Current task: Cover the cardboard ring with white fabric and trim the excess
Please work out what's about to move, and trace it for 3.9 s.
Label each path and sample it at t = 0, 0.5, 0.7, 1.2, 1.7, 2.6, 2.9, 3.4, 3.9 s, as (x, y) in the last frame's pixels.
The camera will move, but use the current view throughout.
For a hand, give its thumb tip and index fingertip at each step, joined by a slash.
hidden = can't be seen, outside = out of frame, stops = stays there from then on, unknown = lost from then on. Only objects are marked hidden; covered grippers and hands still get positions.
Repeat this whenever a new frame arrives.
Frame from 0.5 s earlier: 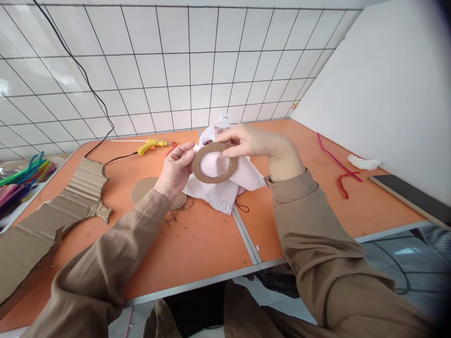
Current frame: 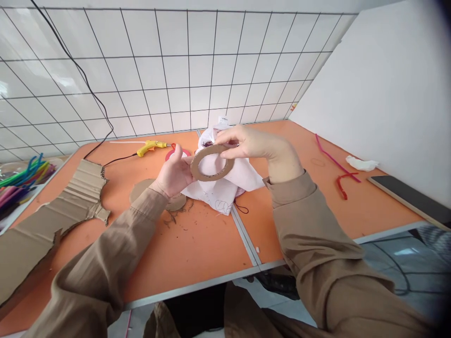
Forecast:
cardboard ring: (212, 162) (211, 164) (213, 163) (208, 165) (202, 159) (206, 150) (237, 96) outside (194, 10)
white fabric with purple floral outlines: (223, 183) (221, 184) (222, 182) (220, 182) (220, 178) (224, 164) (236, 137) (255, 84) (231, 81)
left hand: (183, 141)/(205, 161) (198, 157)/(195, 165) (198, 154)/(193, 167) (202, 158)/(204, 161) (196, 147)/(199, 150) (196, 135)/(200, 142) (219, 78)/(229, 78) outside (142, 3)/outside
right hand: (225, 156)/(236, 151) (222, 155)/(236, 148) (223, 153)/(236, 147) (216, 156)/(227, 154) (223, 152)/(234, 146) (248, 108)/(245, 116) (286, 88)/(281, 72) (210, 199)/(216, 199) (272, 135)/(268, 138)

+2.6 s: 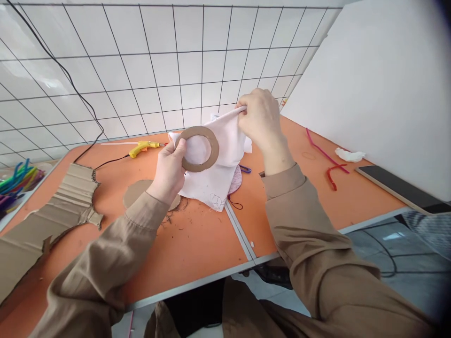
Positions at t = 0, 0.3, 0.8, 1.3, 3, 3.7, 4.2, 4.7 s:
cardboard ring: (197, 148) (224, 93) outside (175, 6) (166, 188) stops
white fabric with purple floral outlines: (216, 161) (227, 134) (240, 79) (216, 78) (205, 192) (205, 185) (201, 182) (203, 182)
left hand: (186, 134)/(191, 140) (206, 76)/(215, 75) outside outside (152, 181)/(158, 177) stops
right hand: (238, 105)/(235, 113) (273, 85)/(267, 68) (204, 197)/(210, 197) (262, 131)/(258, 135) (174, 147)/(183, 156) (194, 136)/(192, 143) (189, 136)/(190, 140) (194, 135)/(194, 139)

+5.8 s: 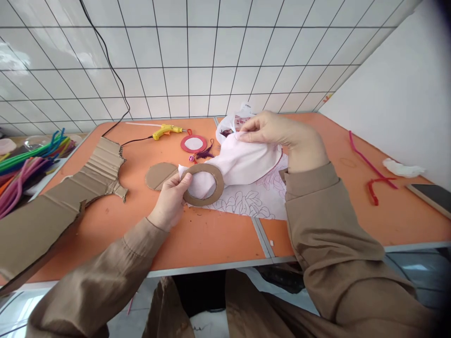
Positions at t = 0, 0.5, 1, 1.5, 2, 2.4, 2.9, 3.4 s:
cardboard ring: (202, 185) (204, 185) (207, 191) (208, 194) (206, 206) (195, 185) (182, 170) (186, 171)
white fabric with purple floral outlines: (243, 177) (243, 175) (244, 185) (243, 187) (244, 186) (239, 170) (231, 166) (229, 169)
left hand: (196, 171)/(200, 173) (199, 172)/(203, 175) (201, 173)/(206, 177) (205, 179)/(210, 183) (213, 190)/(213, 196) (191, 169)/(195, 173) (174, 160)/(176, 159) (170, 158)/(176, 159)

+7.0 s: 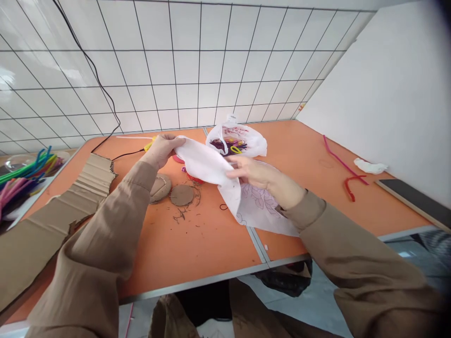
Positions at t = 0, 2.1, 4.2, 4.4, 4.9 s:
white fabric with purple floral outlines: (233, 186) (248, 172) (244, 203) (247, 203) (251, 222)
left hand: (185, 141)/(175, 143) (223, 122)/(203, 125) (193, 245)/(194, 229) (191, 241)/(196, 214) (183, 223)/(200, 195)
right hand: (226, 179)/(218, 169) (237, 143)/(236, 125) (253, 232)/(252, 239) (260, 225)/(264, 234) (271, 223)/(265, 227)

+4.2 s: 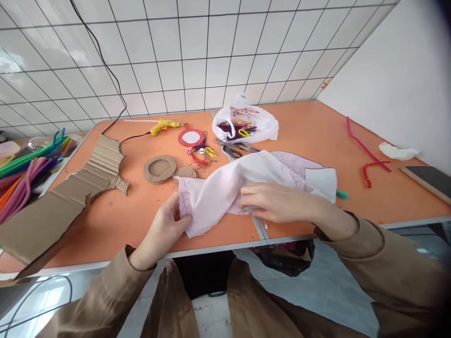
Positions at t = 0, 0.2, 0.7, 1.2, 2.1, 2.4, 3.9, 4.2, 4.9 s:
cardboard ring: (160, 168) (160, 168) (160, 168) (160, 168) (160, 168) (160, 168) (156, 160) (154, 152) hidden
white fabric with purple floral outlines: (247, 183) (249, 183) (251, 200) (257, 203) (260, 186) (253, 194) (222, 207) (220, 207) (227, 205)
small cardboard disc: (185, 174) (185, 174) (185, 174) (184, 174) (184, 161) stops
left hand: (194, 219)/(195, 205) (193, 216)/(198, 192) (186, 199)/(203, 174) (226, 239)/(219, 245) (222, 239)/(217, 247) (187, 214)/(208, 214) (154, 175)/(155, 180) (156, 181)/(154, 181) (150, 177)/(152, 176)
right hand: (254, 211)/(252, 217) (262, 205)/(264, 213) (272, 202)/(266, 207) (194, 196)/(178, 196) (160, 205)/(150, 204) (176, 173)/(170, 170) (173, 163)/(165, 166) (169, 158)/(160, 163) unknown

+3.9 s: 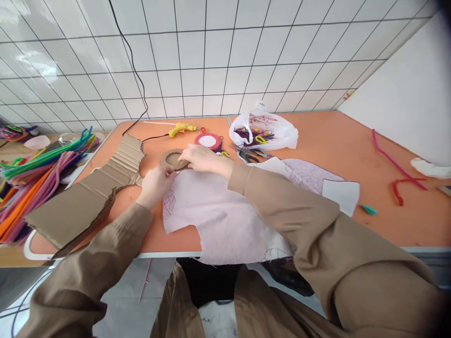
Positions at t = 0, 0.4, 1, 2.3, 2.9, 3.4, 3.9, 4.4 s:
cardboard ring: (175, 160) (174, 152) hidden (184, 202) (185, 203) (184, 203) (185, 206) (188, 210)
white fabric with purple floral outlines: (240, 211) (237, 211) (247, 209) (247, 204) (247, 205) (244, 202) (245, 206) (245, 206)
left hand: (172, 173)/(172, 179) (174, 179)/(171, 179) (170, 175)/(171, 174) (173, 190)/(176, 184) (167, 186)/(172, 184) (165, 184)/(168, 185) (174, 195)/(177, 194) (177, 197)/(181, 195)

